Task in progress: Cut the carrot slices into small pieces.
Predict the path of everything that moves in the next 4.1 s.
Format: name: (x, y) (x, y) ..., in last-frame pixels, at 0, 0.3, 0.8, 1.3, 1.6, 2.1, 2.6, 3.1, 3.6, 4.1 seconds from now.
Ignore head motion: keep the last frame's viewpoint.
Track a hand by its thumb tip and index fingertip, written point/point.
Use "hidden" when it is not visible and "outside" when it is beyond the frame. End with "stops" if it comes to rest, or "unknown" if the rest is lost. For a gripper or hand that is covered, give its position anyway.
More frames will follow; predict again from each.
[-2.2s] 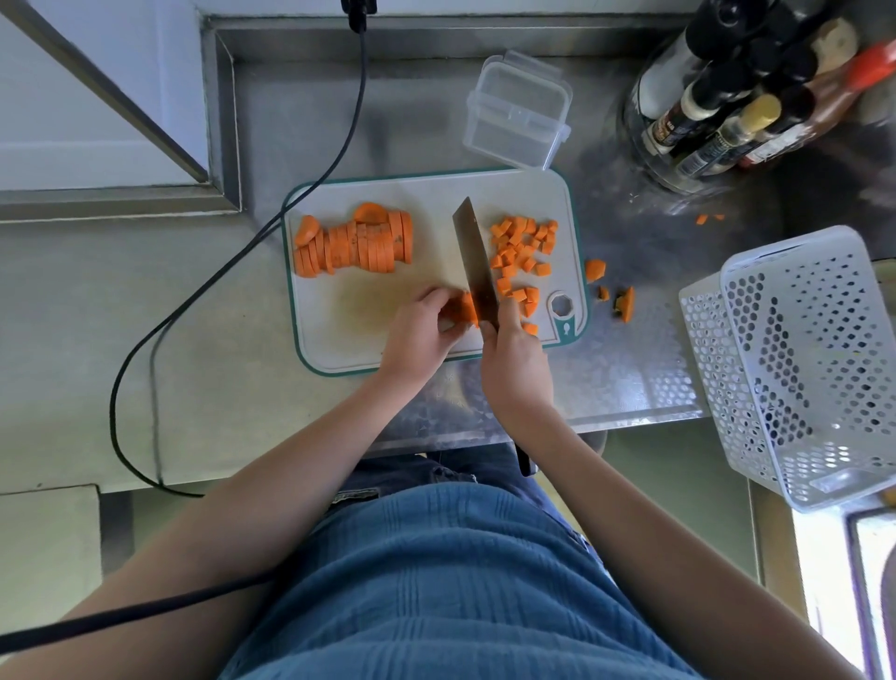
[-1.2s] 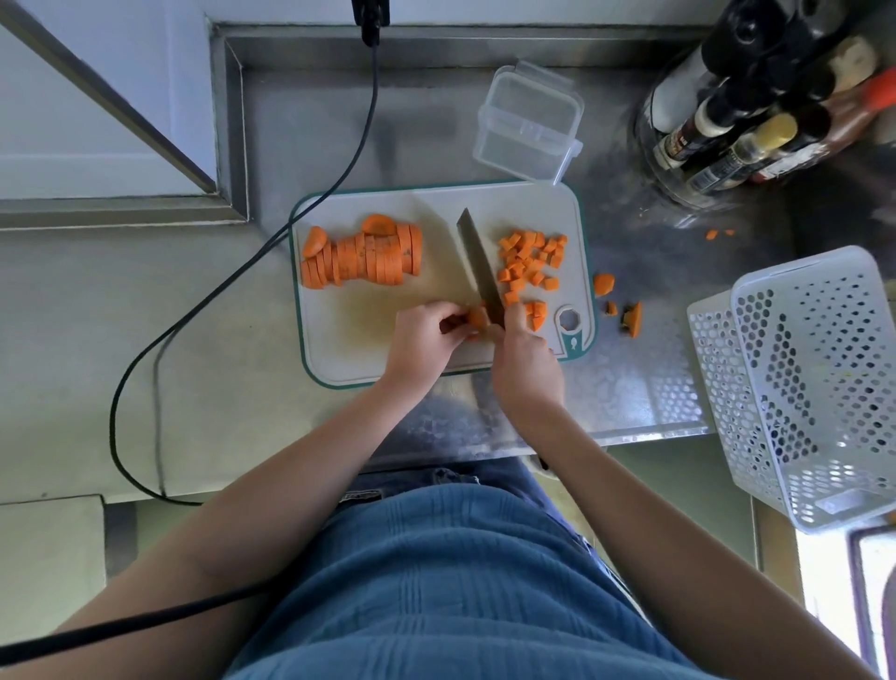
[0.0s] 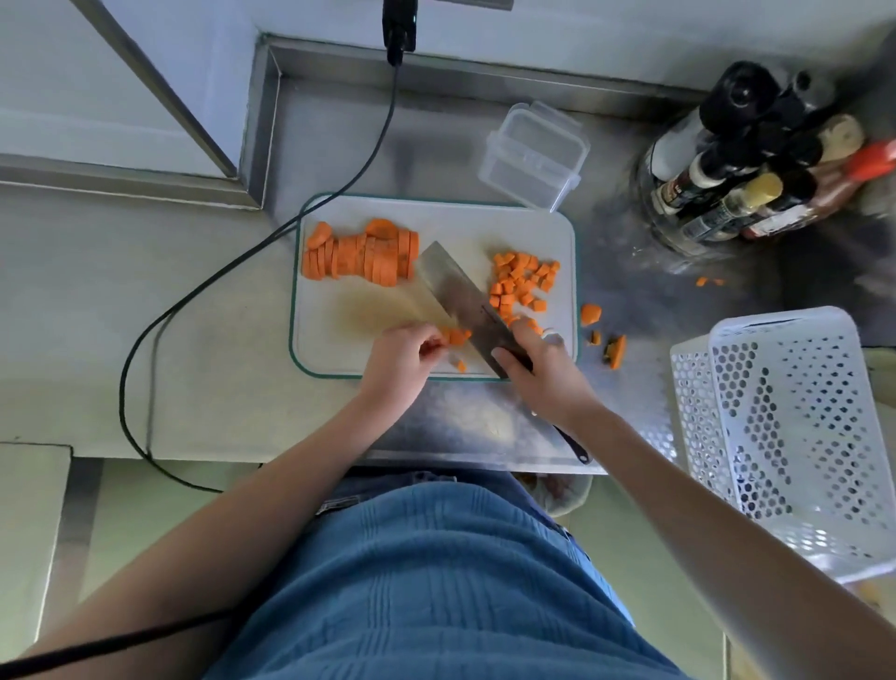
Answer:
kitchen knife with black handle: (473, 308) (438, 346) (501, 301) (608, 316) (564, 290) (517, 295) (508, 293) (501, 304) (472, 304) (445, 301)
stack of half-round carrot slices: (409, 254) (409, 254) (409, 254) (409, 254) (409, 254) (409, 254) (405, 249) (412, 251) (429, 329) (429, 327)
pile of diced carrot: (521, 282) (521, 282) (524, 274) (519, 287) (520, 287) (502, 275) (514, 263) (502, 274) stops
left hand: (447, 348)/(441, 343) (365, 343)/(363, 340) (363, 359)/(361, 356) (428, 365)/(426, 353) (428, 368)/(424, 354) (423, 362)/(422, 354) (416, 278)/(410, 201) (429, 275)/(417, 220) (439, 358)/(422, 308) (437, 349)/(423, 306)
right hand: (498, 349)/(501, 339) (475, 376)/(480, 371) (538, 330)/(536, 322) (603, 360)/(600, 357) (557, 354)/(565, 322) (535, 345)/(547, 352) (536, 334)/(543, 338) (524, 347)/(530, 347) (490, 347)/(493, 347) (457, 349)/(462, 344)

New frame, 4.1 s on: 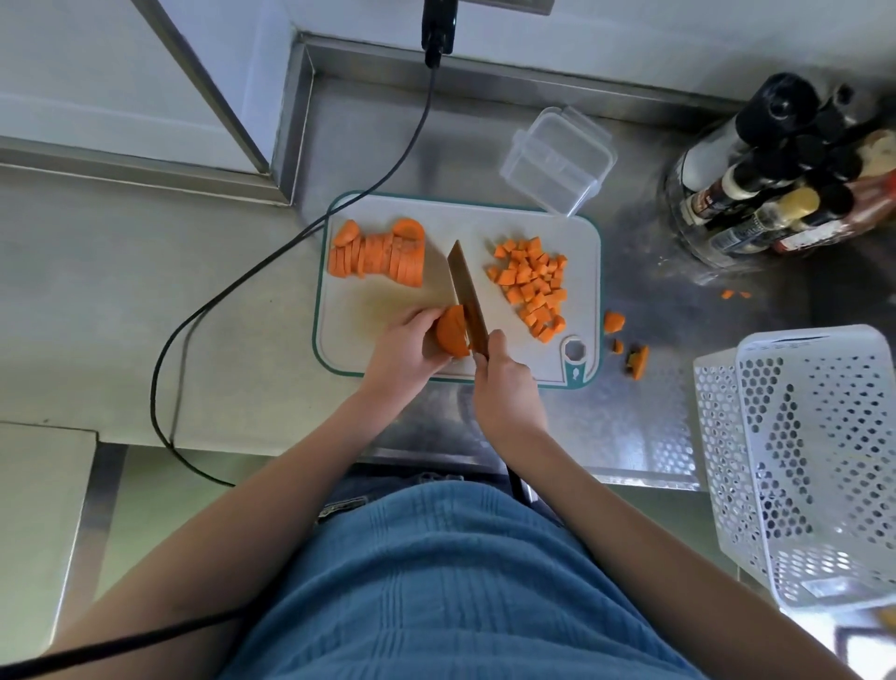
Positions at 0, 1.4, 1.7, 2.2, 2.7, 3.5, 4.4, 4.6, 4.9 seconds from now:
kitchen knife with black handle: (469, 304) (467, 292) (466, 291) (548, 295) (533, 331) (483, 304) (504, 301) (498, 299) (495, 300)
stack of half-round carrot slices: (451, 329) (465, 327) (467, 328) (471, 331) (471, 342) (462, 345) (479, 336) stops
left hand: (459, 351)/(446, 308) (452, 319)/(442, 323) (454, 320)/(443, 324) (455, 330)/(448, 305) (470, 361)/(463, 327) (450, 363)/(450, 339) (468, 352)/(469, 327) stops
right hand: (480, 352)/(484, 347) (479, 373)/(483, 341) (485, 366)/(482, 335) (545, 339)/(551, 341) (534, 372)/(538, 380) (493, 375)/(495, 355) (514, 351)/(520, 348) (516, 375)/(513, 351) (515, 370)/(514, 343)

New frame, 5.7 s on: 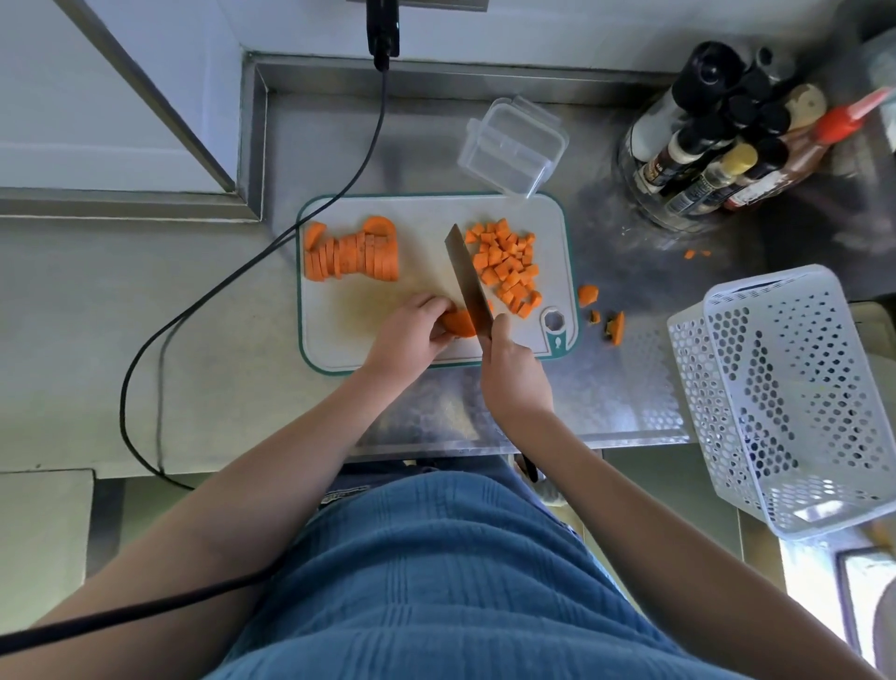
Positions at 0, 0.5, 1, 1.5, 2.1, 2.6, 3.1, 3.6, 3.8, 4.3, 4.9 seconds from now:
kitchen knife with black handle: (470, 287) (466, 290) (478, 279) (470, 282) (486, 278) (466, 284) (459, 286) (501, 267) (522, 257) (525, 291) (531, 316)
stack of half-round carrot slices: (459, 322) (460, 325) (465, 318) (461, 318) (466, 320) (460, 317) (460, 318) (478, 292) hidden hidden hidden
left hand: (450, 334)/(447, 317) (449, 339)/(449, 319) (456, 334)/(454, 306) (458, 327)/(450, 319) (456, 328)/(459, 319) (450, 321)/(450, 315) (438, 319)/(441, 318) (481, 306)/(469, 298) (451, 280)/(455, 271) (491, 300)/(494, 294) (521, 304)/(513, 315)
right hand: (492, 344)/(492, 332) (493, 354)/(490, 327) (502, 338)/(503, 326) (495, 350)/(490, 332) (501, 333)/(506, 315) (485, 339)/(483, 331) (486, 356)/(481, 328) (518, 315)/(531, 312) (547, 309)/(560, 309) (568, 342)/(573, 301) (568, 351)/(563, 303)

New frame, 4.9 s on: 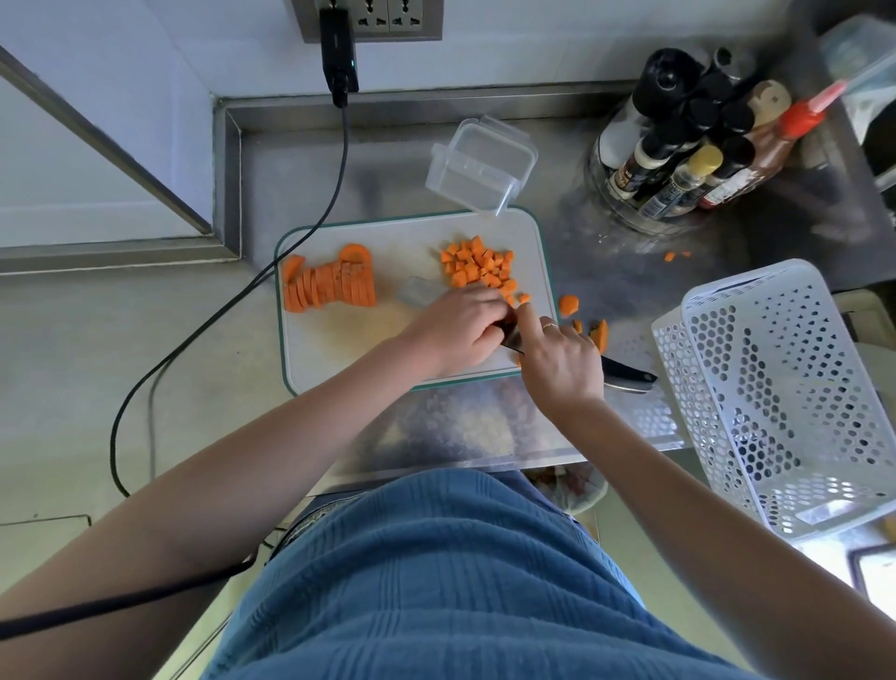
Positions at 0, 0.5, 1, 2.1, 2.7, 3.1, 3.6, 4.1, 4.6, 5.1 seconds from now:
kitchen knife with black handle: (510, 332) (585, 317) (523, 287) (519, 283) (473, 312) (465, 303) (465, 306) (462, 312) (465, 320) (471, 317)
stack of half-round carrot slices: (358, 283) (358, 283) (358, 283) (358, 283) (358, 283) (365, 288) (364, 279) (423, 344) (391, 338) (439, 363)
pile of diced carrot: (479, 271) (479, 271) (484, 289) (486, 288) (476, 271) (483, 277) stops
left hand: (495, 323)/(490, 334) (446, 343)/(438, 301) (472, 319)/(423, 259) (451, 289)/(466, 267) (377, 361)/(386, 353) (373, 315)/(367, 256) (379, 304)/(369, 256) (441, 369)/(420, 321) (408, 358)/(381, 317) (456, 387)/(426, 347)
right hand: (550, 364)/(539, 317) (596, 334)/(598, 326) (554, 353)/(543, 321) (552, 341)/(544, 330) (517, 323)/(527, 326) (514, 322)/(516, 321) (515, 334)/(517, 341) (498, 345)/(509, 358) (500, 355)/(504, 368) (499, 356)/(505, 369)

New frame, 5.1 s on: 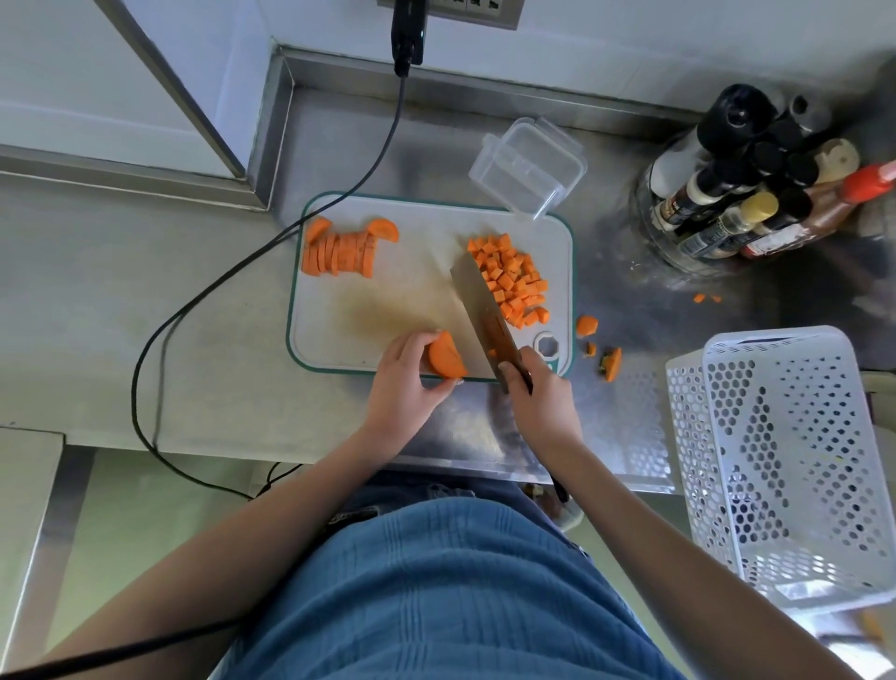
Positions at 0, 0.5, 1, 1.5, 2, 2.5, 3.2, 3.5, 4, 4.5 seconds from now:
kitchen knife with black handle: (486, 317) (468, 319) (451, 298) (458, 304) (471, 297) (439, 292) (433, 294) (439, 290) (535, 341) (533, 352)
stack of half-round carrot slices: (444, 356) (448, 354) (438, 329) (441, 325) (441, 325) (437, 326) (440, 324) (439, 326) (448, 336) (437, 336)
left hand: (456, 384)/(435, 337) (455, 380)/(438, 325) (444, 344)/(440, 306) (440, 348)/(439, 306) (413, 337)/(414, 304) (417, 314)/(411, 329) (422, 315)/(411, 321) (422, 314)/(413, 330) (417, 338)/(457, 316) (427, 342)/(439, 314)
right hand: (507, 362)/(510, 376) (488, 362)/(490, 371) (463, 355)/(459, 356) (467, 368)/(460, 366) (475, 347)/(473, 358) (452, 349)/(447, 353) (454, 373)/(453, 342) (452, 352)/(453, 352) (532, 386)/(533, 407) (532, 405)/(534, 423)

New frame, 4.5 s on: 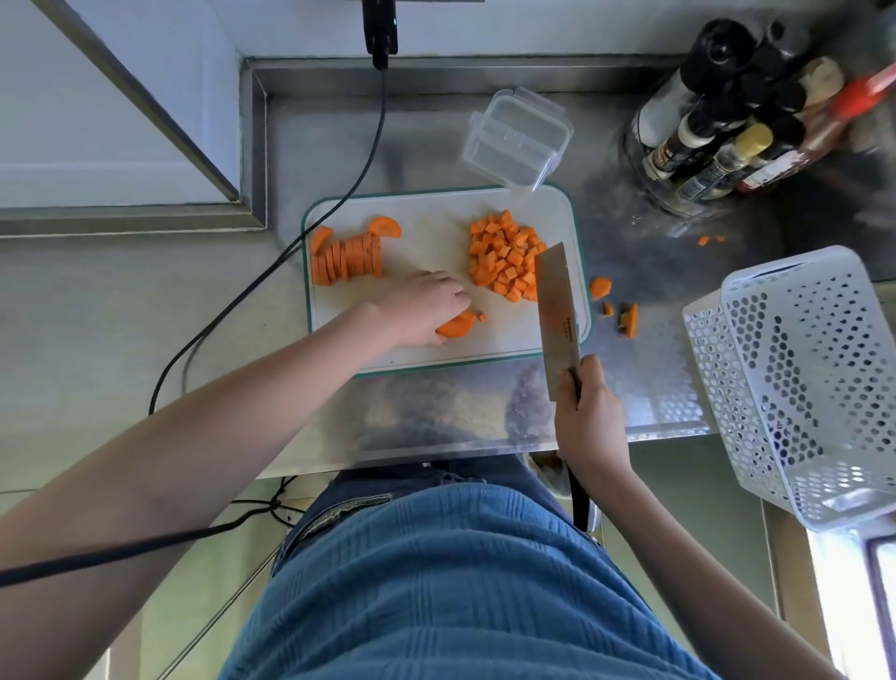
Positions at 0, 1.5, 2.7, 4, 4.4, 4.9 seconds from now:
kitchen knife with black handle: (559, 322) (455, 267) (469, 281) (470, 282) (494, 276) (471, 267)
left hand: (448, 331)/(455, 302) (442, 344)/(438, 317) (453, 337)/(450, 307) (455, 335)/(450, 306) (459, 335)/(450, 298) (448, 341)/(448, 313)
right hand: (566, 373)/(571, 391) (482, 304)/(490, 312) (485, 325)/(487, 335) (496, 331)/(494, 307) (505, 314)/(514, 315) (490, 315)/(502, 318)

